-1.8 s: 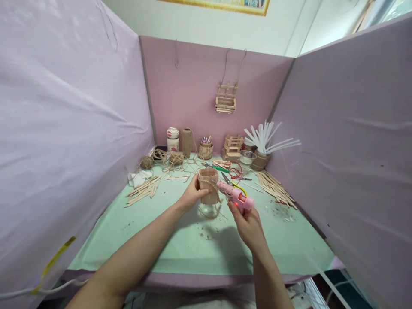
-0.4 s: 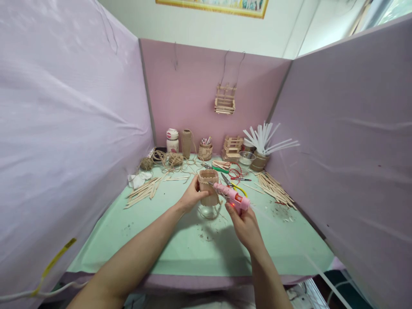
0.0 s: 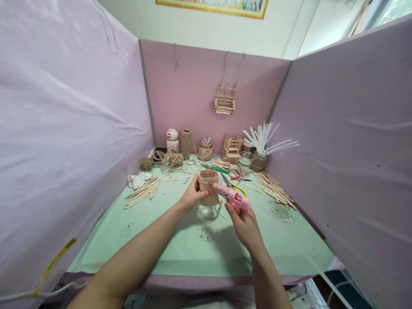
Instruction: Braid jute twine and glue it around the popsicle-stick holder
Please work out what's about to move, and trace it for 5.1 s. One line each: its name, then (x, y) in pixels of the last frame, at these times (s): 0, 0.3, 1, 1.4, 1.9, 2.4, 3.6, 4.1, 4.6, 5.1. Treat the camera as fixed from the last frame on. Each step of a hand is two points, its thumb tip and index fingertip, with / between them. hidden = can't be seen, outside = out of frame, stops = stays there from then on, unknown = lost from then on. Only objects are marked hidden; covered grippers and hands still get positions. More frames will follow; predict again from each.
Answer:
pink hot glue gun: (235, 197) (235, 197) (238, 197) (241, 197) (242, 196) (256, 195) (273, 208) stops
braided jute twine: (216, 197) (216, 197) (216, 195) (215, 195) (215, 195) (215, 194) (214, 192) (217, 188) (220, 186) (222, 186)
left hand: (211, 193)/(209, 174) (211, 193)/(209, 174) (212, 192)/(209, 174) (213, 192)/(209, 173) (212, 192)/(209, 173) (211, 190)/(208, 174) (213, 192)/(205, 175) (213, 192)/(205, 174) (214, 194)/(207, 176) (216, 195)/(210, 182)
right hand: (226, 202)/(222, 190) (226, 202)/(222, 189) (229, 203)/(226, 191) (231, 202)/(228, 193) (233, 202)/(230, 195) (249, 194)/(243, 199) (215, 189)/(216, 191) (219, 186)/(219, 188) (223, 184)/(222, 186) (222, 184)/(223, 188)

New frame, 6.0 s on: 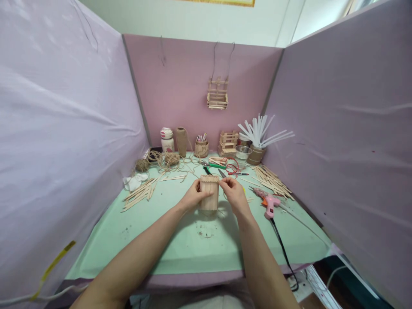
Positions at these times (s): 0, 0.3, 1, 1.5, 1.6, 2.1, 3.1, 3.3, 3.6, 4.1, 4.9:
popsicle-stick holder: (209, 193) (209, 197) (211, 199) (209, 194) (209, 195) (210, 196) (206, 186) (206, 188) (206, 190) (204, 183) (199, 176)
braided jute twine: (220, 181) (220, 183) (218, 186) (218, 181) (218, 181) (219, 183) (211, 206) (209, 211) (208, 212) (206, 179) (203, 184)
left hand: (214, 192)/(209, 181) (214, 193)/(211, 184) (216, 196)/(212, 183) (214, 192)/(210, 180) (214, 192)/(210, 180) (215, 194)/(211, 182) (210, 187)/(204, 174) (208, 184)/(202, 172) (205, 181)/(201, 173) (213, 194)/(198, 173) (205, 186)/(195, 173)
right hand: (221, 180)/(222, 183) (220, 177)/(221, 173) (213, 183)/(218, 178) (218, 180)/(218, 174) (218, 181)/(218, 174) (217, 183)/(219, 176) (214, 181)/(211, 172) (216, 181)/(210, 172) (214, 182)/(209, 174) (206, 180)/(213, 173) (205, 185)/(207, 187)

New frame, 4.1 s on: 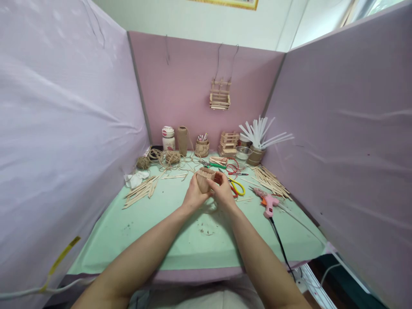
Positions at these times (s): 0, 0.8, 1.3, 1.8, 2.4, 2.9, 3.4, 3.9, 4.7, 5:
popsicle-stick holder: (205, 181) (200, 174) (197, 173) (197, 173) (200, 174) (203, 176) stops
pink hot glue gun: (268, 201) (268, 201) (268, 201) (269, 200) (269, 182) (243, 186) (230, 189) stops
braided jute twine: (207, 178) (205, 182) (208, 199) (209, 196) (210, 199) (210, 198) stops
left hand: (214, 192)/(200, 172) (207, 185)/(197, 172) (202, 179)/(193, 169) (203, 178)/(194, 168) (205, 182)/(197, 170) (209, 185)/(200, 171) stops
right hand: (208, 179)/(214, 172) (207, 183)/(208, 185) (238, 192)/(237, 197) (260, 202)/(267, 211) (259, 191)/(264, 191) (235, 191)/(230, 192) (223, 195)/(221, 198) (221, 197)/(221, 201) (221, 197)/(219, 197) (221, 197)/(219, 196)

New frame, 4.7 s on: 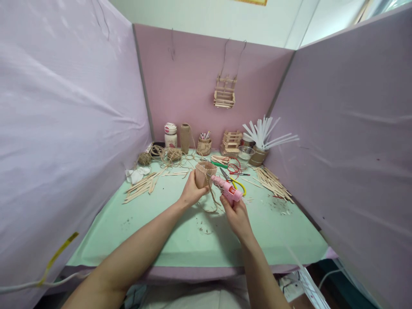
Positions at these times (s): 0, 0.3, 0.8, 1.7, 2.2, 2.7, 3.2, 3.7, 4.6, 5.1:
pink hot glue gun: (229, 190) (229, 190) (230, 189) (231, 189) (233, 189) (234, 189) (270, 194) (270, 203) (273, 205) (273, 205)
braided jute twine: (212, 195) (212, 195) (212, 195) (213, 195) (213, 196) (213, 196) (213, 196) (213, 195) (216, 181) (221, 178)
right hand: (222, 197)/(220, 196) (222, 196)/(220, 195) (222, 196)/(221, 197) (224, 196)/(223, 200) (225, 195)/(225, 199) (227, 193)/(225, 197) (261, 190)/(259, 198) (265, 196)/(268, 202) (219, 180)/(216, 181) (223, 176)/(221, 179)

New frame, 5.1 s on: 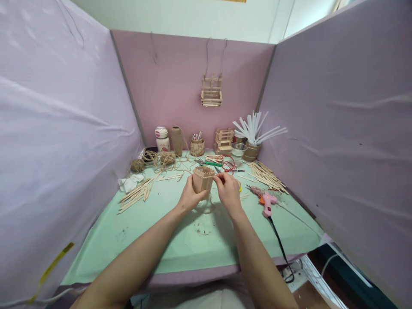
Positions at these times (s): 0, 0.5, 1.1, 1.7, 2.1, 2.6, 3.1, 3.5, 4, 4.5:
popsicle-stick holder: (203, 180) (205, 184) (206, 186) (206, 188) (207, 189) (208, 189) (207, 188) (209, 191) (209, 190) (208, 182)
left hand: (207, 191)/(199, 176) (208, 191)/(202, 177) (210, 192)/(204, 179) (211, 190)/(205, 182) (212, 192)/(206, 181) (212, 193)/(206, 181) (211, 193)/(206, 178) (212, 198)/(208, 180) (212, 198)/(209, 182) (211, 195)/(204, 175)
right hand: (215, 175)/(214, 179) (214, 176)/(215, 181) (215, 178)/(217, 183) (213, 176)/(209, 176) (213, 176)/(210, 177) (214, 177)/(213, 178) (218, 177)/(220, 166) (214, 182)/(214, 174) (215, 182)/(217, 172) (218, 184)/(218, 171)

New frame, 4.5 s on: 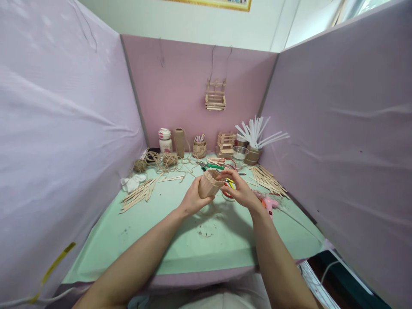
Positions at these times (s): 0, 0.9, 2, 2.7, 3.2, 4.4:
popsicle-stick holder: (210, 185) (206, 189) (204, 184) (203, 182) (201, 180) (201, 178)
pink hot glue gun: (268, 203) (268, 203) hidden (264, 181) (243, 188) (222, 199)
braided jute twine: (217, 182) (211, 180) (209, 186) (211, 197) (211, 199) (205, 203)
left hand: (214, 197)/(207, 177) (213, 193)/(209, 178) (208, 189)/(203, 176) (211, 192)/(199, 173) stops

